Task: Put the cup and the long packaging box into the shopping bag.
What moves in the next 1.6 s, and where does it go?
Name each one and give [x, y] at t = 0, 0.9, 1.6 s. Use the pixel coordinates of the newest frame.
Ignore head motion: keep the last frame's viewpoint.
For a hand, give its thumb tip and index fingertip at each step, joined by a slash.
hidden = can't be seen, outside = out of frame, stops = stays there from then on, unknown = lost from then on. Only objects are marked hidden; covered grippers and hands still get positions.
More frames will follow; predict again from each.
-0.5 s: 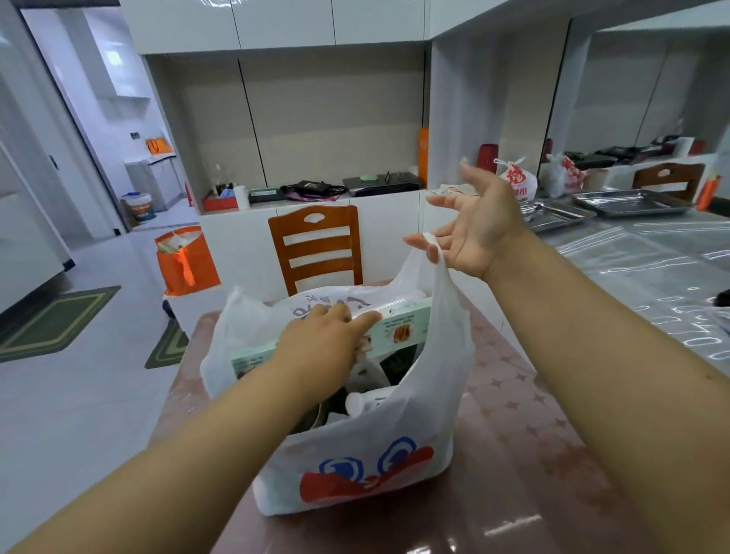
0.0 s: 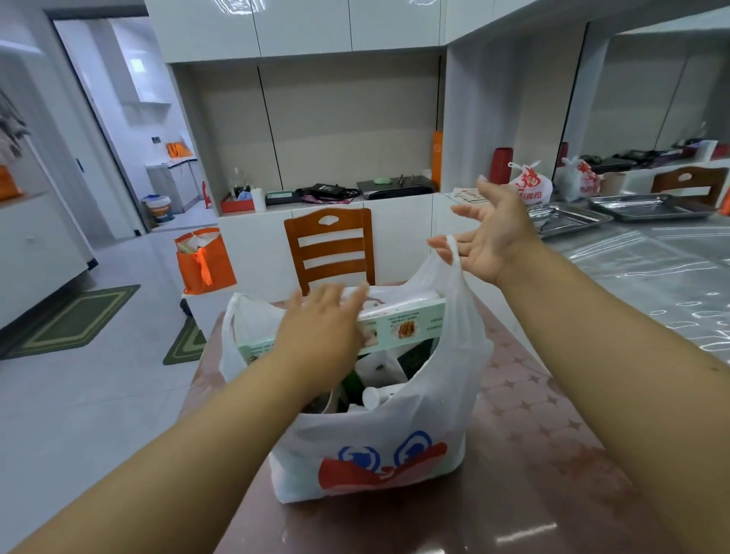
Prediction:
left hand: [365, 327]/[365, 276] [245, 279]/[251, 281] [257, 263]/[258, 273]
right hand: [468, 183]/[443, 212] [338, 346]/[313, 315] [340, 311]/[337, 283]

